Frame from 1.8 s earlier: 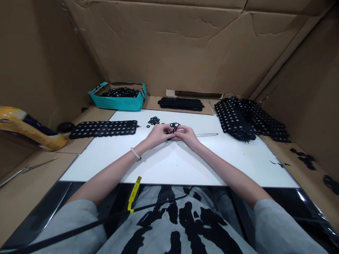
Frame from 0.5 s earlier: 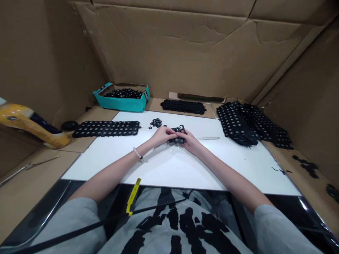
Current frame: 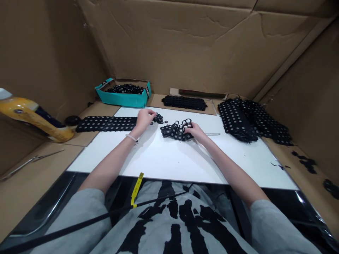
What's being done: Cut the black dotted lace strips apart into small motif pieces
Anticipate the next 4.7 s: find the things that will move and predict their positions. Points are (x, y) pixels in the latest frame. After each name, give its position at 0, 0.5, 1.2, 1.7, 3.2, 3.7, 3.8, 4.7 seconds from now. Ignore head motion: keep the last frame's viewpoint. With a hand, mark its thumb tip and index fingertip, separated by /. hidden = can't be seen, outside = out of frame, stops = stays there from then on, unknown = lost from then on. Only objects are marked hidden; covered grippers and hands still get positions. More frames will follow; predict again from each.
left hand: (156, 115)/(157, 116) (184, 137)/(180, 133) (178, 131)/(179, 130) (156, 114)/(157, 114) (180, 134)/(175, 131) (166, 121)/(167, 121) (159, 118)/(160, 119) (159, 117)/(158, 117)

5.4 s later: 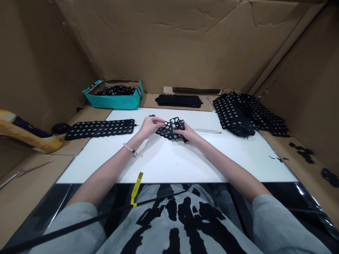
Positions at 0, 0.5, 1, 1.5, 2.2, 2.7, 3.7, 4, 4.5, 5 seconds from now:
left hand: (164, 125)/(164, 123) (170, 130)/(168, 129) (158, 117)/(158, 120) (163, 123)/(164, 124) (171, 130)/(171, 131) (167, 127)/(165, 125) (157, 119)/(156, 119) (173, 132)/(171, 131) (155, 120)/(155, 117) (170, 130)/(169, 128)

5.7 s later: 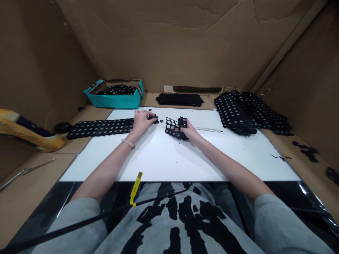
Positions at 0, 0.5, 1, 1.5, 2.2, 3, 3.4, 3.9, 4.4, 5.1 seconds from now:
left hand: (157, 119)/(155, 119) (169, 127)/(168, 127) (167, 124)/(165, 120) (151, 113)/(151, 116) (171, 129)/(169, 129) (166, 126)/(164, 125) (158, 117)/(159, 116) (157, 116)/(157, 119) (173, 131)/(172, 129) (159, 119)/(157, 118)

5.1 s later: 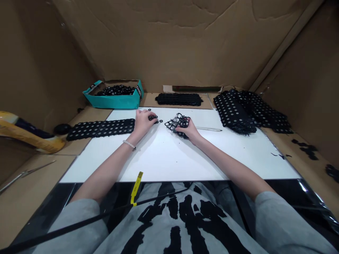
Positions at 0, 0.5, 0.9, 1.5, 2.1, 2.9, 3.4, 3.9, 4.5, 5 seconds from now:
left hand: (158, 120)/(157, 118) (172, 129)/(170, 127) (156, 116)/(157, 118) (173, 131)/(170, 127) (172, 129)/(173, 130) (171, 128)/(170, 126) (157, 118)/(158, 120) (175, 131)/(173, 129) (167, 124)/(168, 125) (171, 128)/(170, 125)

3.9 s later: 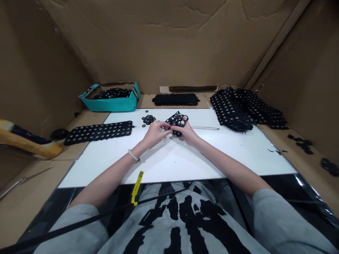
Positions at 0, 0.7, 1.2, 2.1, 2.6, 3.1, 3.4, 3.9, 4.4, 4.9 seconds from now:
left hand: (173, 131)/(171, 129) (164, 124)/(166, 125) (169, 128)/(168, 125) (157, 121)/(156, 121) (172, 130)/(170, 128) (155, 120)/(155, 115) (171, 131)/(170, 128) (150, 118)/(150, 117) (171, 130)/(170, 128) (170, 129)/(170, 129)

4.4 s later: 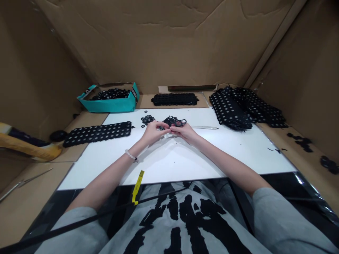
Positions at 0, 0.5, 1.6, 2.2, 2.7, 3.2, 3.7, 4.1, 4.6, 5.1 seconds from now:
black perforated lace strip: (173, 122) (172, 122) hidden (177, 87) (173, 96) (175, 98) stops
black perforated lace strip: (99, 133) (99, 133) (99, 133) (99, 133) (99, 133) (99, 133) (101, 132) (138, 135) (169, 144) (170, 144)
left hand: (170, 130)/(169, 128) (169, 129)/(169, 129) (172, 109)/(177, 116) (156, 94)/(152, 91) (157, 92)/(152, 88) (134, 121)/(134, 120) (113, 117)/(113, 118) (140, 115)/(140, 113) (144, 137)/(145, 131) (153, 142)/(156, 134)

